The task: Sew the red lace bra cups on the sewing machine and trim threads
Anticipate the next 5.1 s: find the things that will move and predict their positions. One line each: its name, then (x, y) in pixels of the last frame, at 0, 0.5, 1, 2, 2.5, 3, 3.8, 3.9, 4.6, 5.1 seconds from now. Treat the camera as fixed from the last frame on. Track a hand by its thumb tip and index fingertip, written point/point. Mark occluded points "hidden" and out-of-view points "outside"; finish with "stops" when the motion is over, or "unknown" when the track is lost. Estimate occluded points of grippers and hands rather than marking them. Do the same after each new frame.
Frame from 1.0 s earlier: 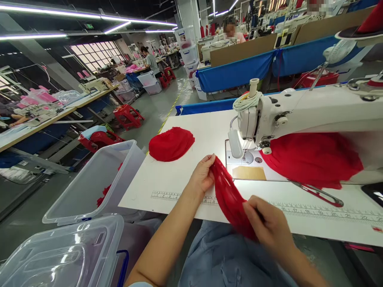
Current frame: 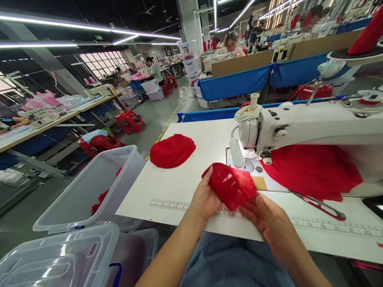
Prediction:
red lace bra cup: (231, 187) (234, 189) (229, 198) (249, 204) (248, 203) (245, 203) (242, 200) (241, 200) (240, 198) (240, 196)
left hand: (212, 167)/(220, 168) (224, 168)/(224, 170) (216, 162)/(216, 168) (243, 175)/(244, 179) (251, 184)/(246, 183) (245, 182)/(244, 182) (243, 180)/(242, 178) (244, 180)/(243, 178) (240, 178)/(240, 177) (236, 173)/(238, 177)
right hand: (257, 193)/(247, 191) (244, 197)/(241, 198) (242, 225)/(250, 247) (256, 188)/(255, 193) (253, 187)/(251, 193) (249, 186)/(248, 190) (249, 181)/(244, 178) (249, 180)/(244, 179) (248, 180)/(243, 175) (250, 179)/(246, 180)

